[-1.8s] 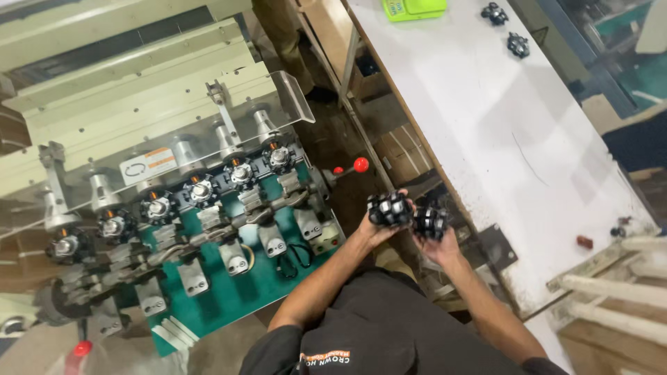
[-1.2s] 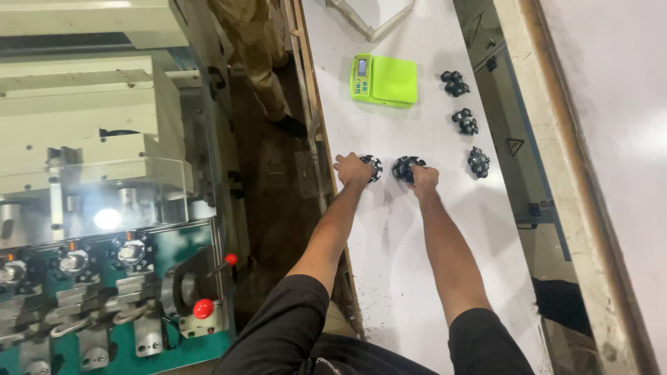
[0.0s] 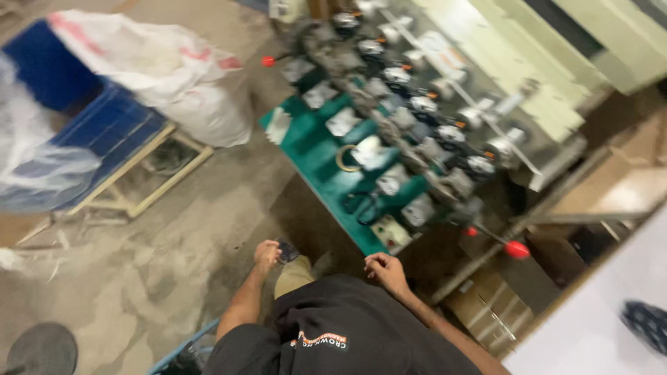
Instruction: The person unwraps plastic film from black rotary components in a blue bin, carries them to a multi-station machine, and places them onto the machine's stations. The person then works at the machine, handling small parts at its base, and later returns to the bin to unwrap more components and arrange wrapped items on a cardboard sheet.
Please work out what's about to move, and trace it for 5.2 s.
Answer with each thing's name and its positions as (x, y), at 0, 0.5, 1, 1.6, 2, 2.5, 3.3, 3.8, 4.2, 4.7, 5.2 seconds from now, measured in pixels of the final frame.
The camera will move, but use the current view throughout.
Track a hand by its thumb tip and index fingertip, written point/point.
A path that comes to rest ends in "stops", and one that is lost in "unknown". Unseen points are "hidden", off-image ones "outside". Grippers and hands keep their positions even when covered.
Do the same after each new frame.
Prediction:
large clear plastic bag: (31, 146) (31, 146) outside outside stops
black rotary component: hidden hidden hidden outside (21, 93) hidden hidden hidden hidden hidden hidden
bunch of clear plastic wrappers: hidden hidden hidden hidden hidden (51, 91) (22, 99) (1, 104) (46, 86) (76, 106) (40, 104)
left hand: (277, 240)/(282, 240) (135, 226)/(142, 227) outside outside (15, 97)/(26, 99) (59, 114)/(63, 117) outside outside outside (7, 90)/(1, 91) outside
right hand: (366, 258)/(363, 257) (229, 180)/(229, 183) outside/(1, 115) outside (22, 86)/(27, 89) (53, 80)/(54, 83) outside outside (21, 79)/(27, 84) (55, 106)/(61, 109) (6, 102)/(17, 108)

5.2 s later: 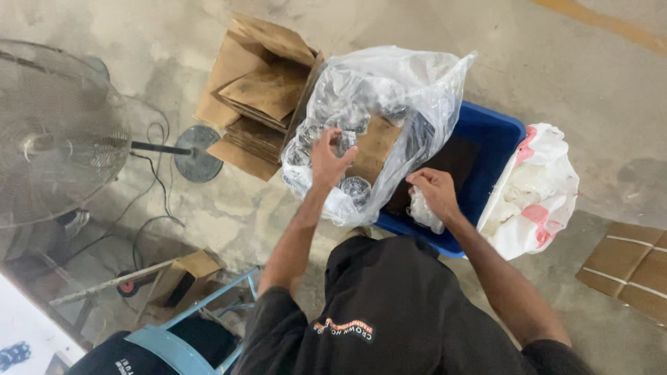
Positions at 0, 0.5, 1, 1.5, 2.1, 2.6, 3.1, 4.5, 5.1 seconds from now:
black rotary component: (342, 143) (401, 176) (421, 203) hidden hidden hidden hidden hidden hidden
black rotary component: (355, 191) (355, 191) (355, 191) (359, 195) (403, 186) (425, 184) (419, 215) hidden hidden
bunch of clear plastic wrappers: (423, 208) (439, 200) (456, 225) (440, 207) (434, 218) (465, 244) (443, 247) (439, 228) (455, 236)
left hand: (355, 149)/(340, 132) (401, 180)/(399, 165) (430, 213)/(429, 193) (367, 213)/(361, 180) (402, 172)/(403, 167) (406, 163)/(418, 165) (430, 212)/(423, 213) (420, 192)/(429, 184) (428, 169)/(443, 178)
right hand: (410, 176)/(408, 177) (431, 164)/(430, 165) (447, 193)/(439, 191) (435, 182)/(438, 183) (415, 185)/(417, 180) (458, 209)/(447, 201) (428, 218)/(420, 217) (440, 199)/(444, 197) (461, 201)/(455, 195)

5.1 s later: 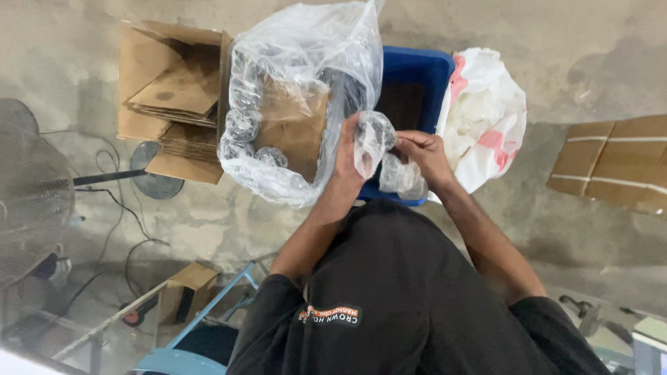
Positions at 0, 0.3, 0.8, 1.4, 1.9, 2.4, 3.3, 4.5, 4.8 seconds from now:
black rotary component: (375, 132) (381, 154) hidden hidden (376, 151) hidden hidden hidden hidden
black rotary component: (271, 159) (271, 159) (271, 159) (271, 159) (271, 159) (270, 160) (269, 161) (382, 171) hidden
bunch of clear plastic wrappers: (402, 177) (404, 183) (396, 200) (435, 231) (431, 205) (556, 90) hidden hidden hidden
left hand: (357, 117)/(373, 122) (372, 131)/(378, 136) (382, 155)/(381, 154) (380, 163)/(379, 162) (378, 159)/(377, 155) (296, 154)/(283, 137) (273, 167)/(269, 164) (387, 157)/(390, 162) (266, 127)/(243, 123)
right hand: (399, 141)/(392, 136) (408, 153)/(406, 155) (393, 175)/(396, 174) (431, 210)/(431, 209) (424, 189)/(424, 160) (516, 109)/(537, 86) (453, 126)/(451, 122) (386, 174)/(384, 160) (369, 156)/(371, 158)

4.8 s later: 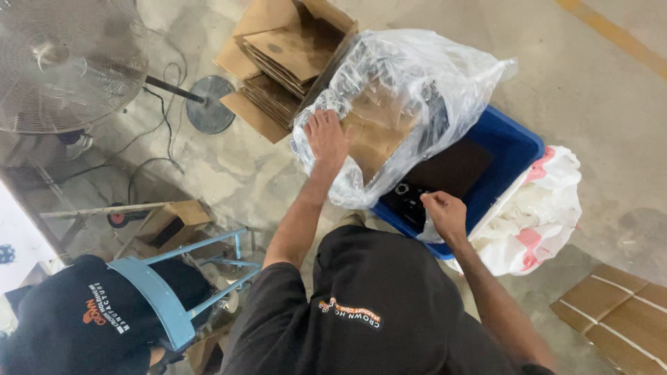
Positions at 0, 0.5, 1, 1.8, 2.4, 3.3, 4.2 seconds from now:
black rotary component: hidden (348, 122) (416, 187) (449, 199) hidden hidden hidden
black rotary component: hidden hidden hidden hidden (315, 135) (360, 162) (426, 206)
bunch of clear plastic wrappers: (431, 227) (398, 205) (447, 234) (471, 238) (426, 205) (400, 216) (443, 204)
left hand: (352, 124)/(335, 111) (361, 132)/(346, 126) (412, 174)/(419, 178) (458, 216)/(473, 182) (312, 159)/(299, 166) (349, 157)/(348, 156) (429, 194)/(430, 197)
right hand: (424, 196)/(424, 198) (382, 162)/(382, 158) (426, 190)/(427, 188) (464, 207)/(465, 201) (412, 181)/(418, 181) (386, 181)/(383, 169) (427, 214)/(430, 206)

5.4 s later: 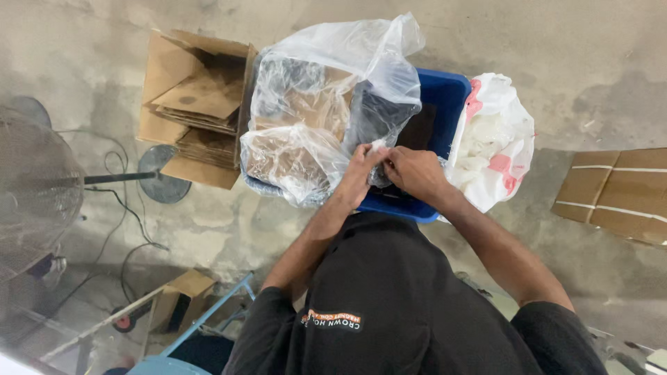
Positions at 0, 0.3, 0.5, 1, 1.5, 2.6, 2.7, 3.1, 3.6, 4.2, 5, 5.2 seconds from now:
large clear plastic bag: (328, 109) (328, 109) (328, 109) (328, 107) (327, 91) (325, 107) stops
black rotary component: (378, 161) (383, 155) (401, 170) hidden hidden hidden hidden hidden hidden hidden hidden hidden
black rotary component: hidden hidden hidden hidden (311, 75) (336, 102) (361, 120) (385, 136) (409, 174) hidden hidden hidden
bunch of clear plastic wrappers: (423, 185) (429, 188) (429, 196) (404, 193) (348, 136) (384, 173) (385, 171) (417, 179) (441, 207) (420, 202) (393, 179) (398, 175)
left hand: (378, 150)/(378, 145) (392, 157)/(378, 134) (404, 180)/(395, 132) (328, 115)/(327, 109) (299, 41)/(293, 38) (338, 96)/(339, 91) (344, 103)/(353, 101) (367, 126)/(378, 124) (413, 174)/(410, 173) (294, 68)/(280, 57) (357, 127)/(363, 123) (365, 136)/(365, 131)
right hand: (388, 165)/(394, 159) (440, 147)/(439, 150) (416, 178)/(415, 164) (393, 176)/(397, 174) (327, 105)/(333, 93) (379, 138)/(377, 126) (381, 140)/(381, 128) (431, 147)/(429, 151) (428, 176)/(421, 167) (406, 178)/(405, 175) (369, 145)/(371, 136) (394, 145)/(393, 145)

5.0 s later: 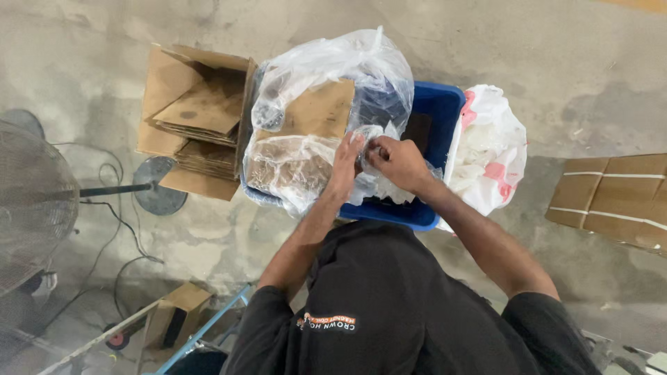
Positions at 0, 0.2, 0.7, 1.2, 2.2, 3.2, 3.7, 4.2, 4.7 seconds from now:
black rotary component: (367, 146) (370, 153) (395, 191) hidden hidden hidden hidden hidden hidden
black rotary component: (268, 115) (268, 115) (268, 115) (268, 115) (344, 140) (421, 189) hidden hidden hidden
bunch of clear plastic wrappers: (394, 187) (398, 184) (437, 211) (406, 217) (400, 193) (434, 234) (400, 217) (453, 161) (467, 163)
left hand: (358, 137)/(363, 133) (366, 146)/(365, 141) (399, 161)/(399, 159) (391, 172)/(386, 168) (320, 131)/(343, 128) (419, 174)/(413, 179) (397, 181)/(390, 182) (403, 183)/(406, 172) (401, 191)/(397, 175)
right hand: (370, 155)/(372, 146) (394, 154)/(394, 155) (423, 173)/(414, 165) (395, 187)/(400, 190) (394, 168)/(390, 151) (434, 202)/(429, 201) (394, 192)/(395, 188) (472, 146)/(477, 139) (468, 133)/(473, 134)

